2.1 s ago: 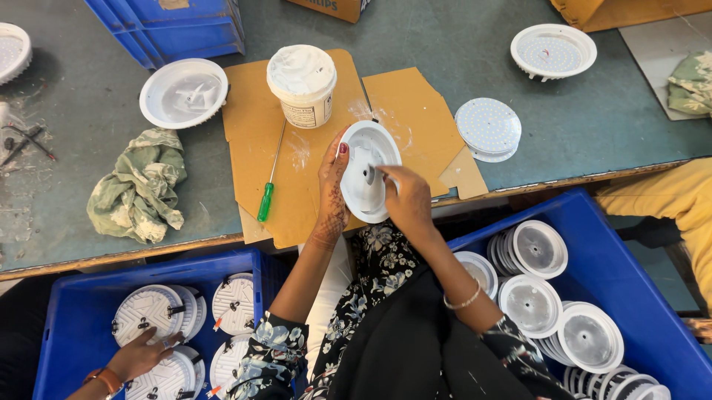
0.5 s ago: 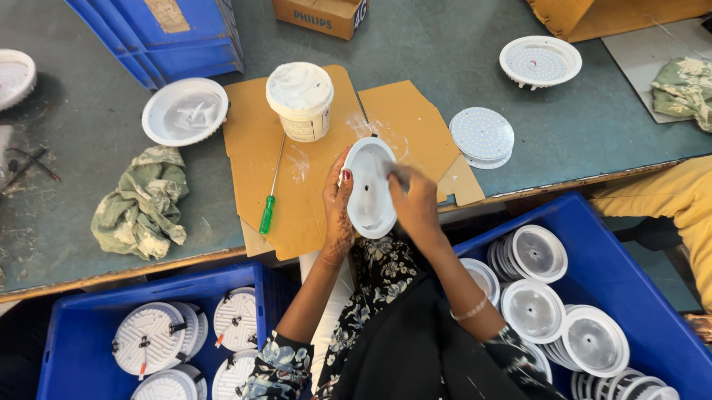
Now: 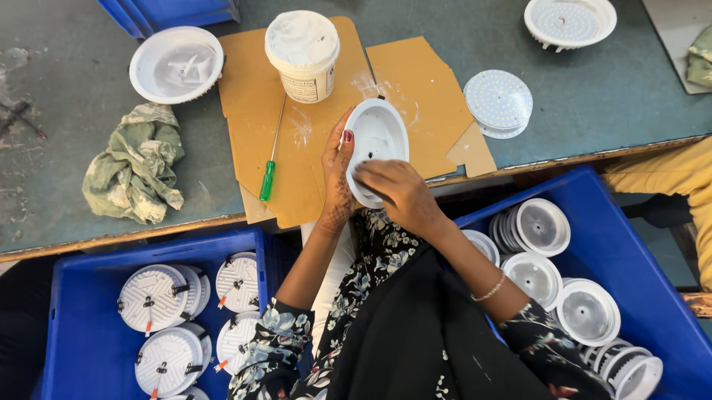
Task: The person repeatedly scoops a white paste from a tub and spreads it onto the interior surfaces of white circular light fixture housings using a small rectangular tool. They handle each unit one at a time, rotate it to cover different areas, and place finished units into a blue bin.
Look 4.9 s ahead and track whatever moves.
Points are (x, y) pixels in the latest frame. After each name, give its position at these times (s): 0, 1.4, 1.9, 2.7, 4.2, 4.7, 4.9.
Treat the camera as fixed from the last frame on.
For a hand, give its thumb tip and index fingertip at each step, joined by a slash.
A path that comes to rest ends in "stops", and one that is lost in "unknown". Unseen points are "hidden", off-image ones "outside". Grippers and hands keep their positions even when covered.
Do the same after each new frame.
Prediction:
small rectangular metal scraper: (368, 184) (437, 153) (615, 179) (595, 178) (286, 18) (307, 13) (319, 1)
round flat LED plate: (497, 99) (497, 99) (509, 95) (513, 60) (314, 133) (315, 130) (309, 123)
left hand: (349, 132)/(355, 111) (338, 127)/(335, 114) (517, 118)/(494, 62) (527, 87)/(485, 32) (275, 128)/(325, 99) (276, 125)/(325, 94) (283, 125)/(331, 87)
right hand: (381, 188)/(361, 172) (442, 162)/(442, 156) (623, 183)/(623, 175) (600, 178)/(601, 172) (293, 34)/(277, 11) (301, 18)/(303, 1) (314, 0)/outside

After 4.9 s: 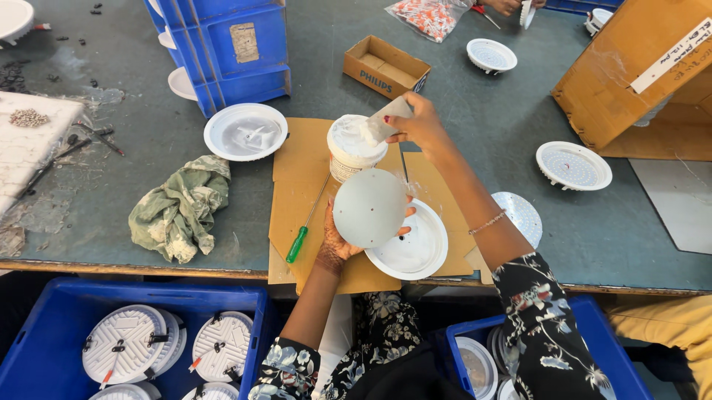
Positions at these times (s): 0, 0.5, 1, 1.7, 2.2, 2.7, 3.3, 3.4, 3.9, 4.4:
small rectangular metal scraper: (389, 118) (382, 167) (372, 205) (387, 189) (385, 197) (359, 210) (357, 220) (360, 228) (359, 223) (368, 228)
round flat LED plate: (370, 208) (362, 197) (371, 194) (370, 203) (368, 198) (367, 194) (361, 197) stops
left hand: (342, 203)/(383, 180) (330, 198)/(367, 175) (332, 203)/(367, 164) (346, 223)/(368, 181) (346, 213)/(366, 167) (345, 205)/(364, 169) (326, 195)/(365, 181) (325, 193)/(364, 176) (317, 185)/(366, 179) (320, 186)/(368, 184)
right hand: (387, 117)/(391, 108) (385, 175)/(380, 160) (379, 225)/(369, 204) (385, 197)/(382, 177) (383, 205)/(378, 189) (366, 215)/(362, 199) (364, 221)/(353, 204) (365, 229)/(355, 211) (361, 223)/(350, 212) (369, 227)/(360, 219)

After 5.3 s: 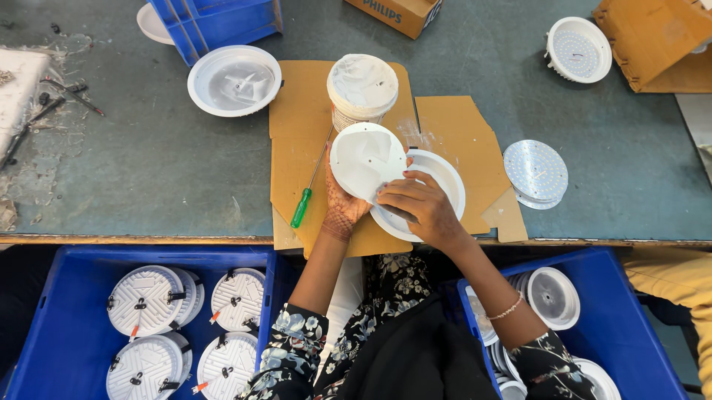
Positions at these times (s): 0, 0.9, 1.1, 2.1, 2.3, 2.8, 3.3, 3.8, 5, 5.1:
small rectangular metal scraper: (389, 204) (385, 180) (406, 141) (398, 140) (369, 171) (376, 176) (402, 167) (398, 191) (613, 184) (617, 186)
round flat LED plate: (368, 162) (363, 156) (364, 156) (377, 163) (375, 162) (375, 164) (373, 161) (373, 160) (433, 177) (456, 196)
left hand: (325, 145)/(378, 137) (330, 153)/(377, 132) (331, 153)/(373, 136) (350, 164)/(382, 146) (350, 164)/(381, 144) (339, 160)/(379, 144) (334, 153)/(378, 137) (334, 154)/(377, 139) (435, 195)/(438, 142) (458, 222)/(456, 157)
right hand: (390, 204)/(383, 195) (393, 186)/(389, 171) (402, 149)/(401, 138) (389, 146)/(393, 140) (376, 179)/(370, 154) (383, 177)/(373, 158) (401, 175)/(393, 161) (399, 195)/(391, 179) (616, 185)/(622, 179) (620, 186)/(624, 181)

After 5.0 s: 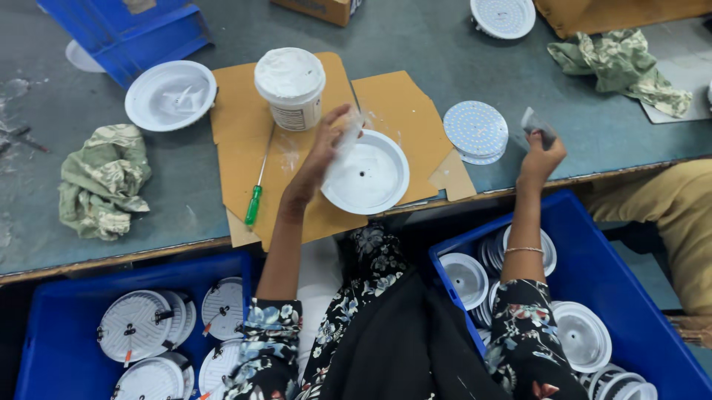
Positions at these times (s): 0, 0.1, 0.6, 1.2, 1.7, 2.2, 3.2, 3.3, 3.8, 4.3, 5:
white round light housing: (365, 172) (365, 172) (366, 170) (434, 54) hidden hidden hidden hidden hidden hidden hidden
small rectangular metal scraper: (536, 126) (541, 127) (541, 127) (543, 125) (545, 128) (581, 230) (548, 326) (548, 326) (582, 342) (428, 167) (280, 75)
round flat LED plate: (346, 144) (376, 160) (369, 171) (436, 53) hidden hidden hidden hidden hidden hidden hidden
white round light housing: (522, 301) (522, 301) (522, 301) (522, 301) (522, 301) (522, 301) (522, 301) (524, 307) (556, 328) (390, 161) (349, 156)
left hand: (345, 160)/(349, 112) (381, 183)/(371, 124) (340, 179)/(325, 160) (424, 49)/(409, 43) (542, 75)/(559, 50) outside (468, 315)/(504, 308) (394, 256)/(428, 237) (274, 234)/(278, 214) (303, 147)/(341, 143) (302, 162)/(303, 138)
right hand: (539, 126)/(544, 119) (542, 126)/(546, 120) (544, 131)/(545, 127) (543, 129)/(546, 123) (547, 128)/(548, 124) (584, 242)/(590, 234) (555, 316)/(561, 315) (555, 315)/(562, 316) (590, 335)/(598, 345) (432, 164)/(428, 158) (279, 78)/(268, 75)

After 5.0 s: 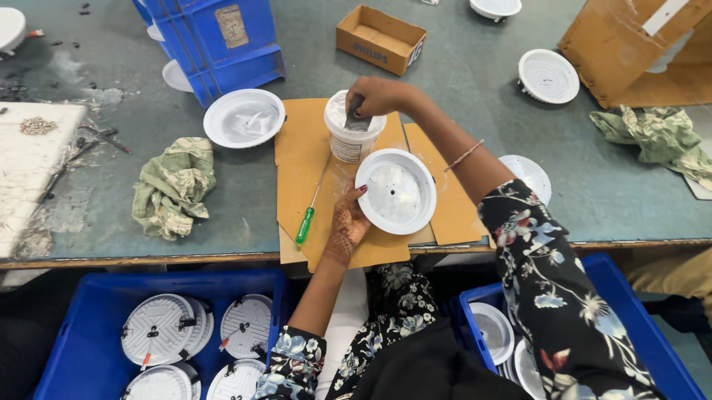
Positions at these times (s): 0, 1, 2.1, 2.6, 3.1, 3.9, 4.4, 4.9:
small rectangular metal scraper: (357, 113) (349, 102) (425, 146) (406, 192) (446, 193) (431, 201) (422, 229) (432, 214)
white round light housing: (395, 191) (393, 190) (396, 189) (398, 189) (416, 198) (428, 204) (420, 200) (425, 202)
left hand: (363, 191)/(364, 170) (362, 189)/(363, 166) (360, 181)/(363, 172) (365, 182)/(368, 169) (395, 198)/(391, 171) (418, 188)/(420, 166) (403, 175)/(412, 160) (412, 182)/(417, 164)
right hand: (356, 115)/(346, 112) (342, 111)/(346, 88) (435, 156)/(425, 140) (413, 211)/(404, 187) (444, 193)/(443, 188) (427, 200)/(423, 186) (435, 240)/(416, 231) (436, 226)/(431, 210)

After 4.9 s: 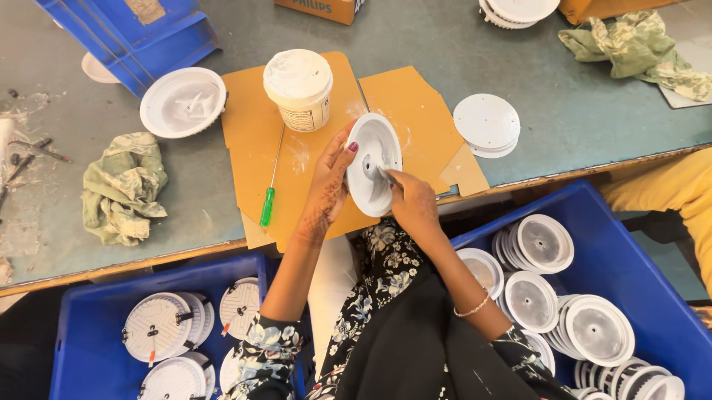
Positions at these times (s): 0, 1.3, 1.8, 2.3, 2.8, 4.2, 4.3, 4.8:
small rectangular metal scraper: (388, 174) (375, 149) (392, 163) (370, 169) (364, 151) (381, 178) (385, 201) (374, 197)
white round light housing: (373, 164) (365, 172) stops
left hand: (354, 146)/(358, 124) (346, 162)/(345, 138) (349, 169)/(345, 145) (345, 168)/(344, 144) (342, 166)/(343, 144) (335, 164)/(335, 142) (335, 165)/(335, 142) (325, 170)/(326, 148)
right hand: (394, 186)/(387, 171) (383, 159)/(380, 145) (389, 163)/(393, 164) (373, 173)/(372, 165) (364, 162)/(359, 147) (389, 185)/(378, 172) (390, 202)/(379, 188) (376, 208)/(373, 186)

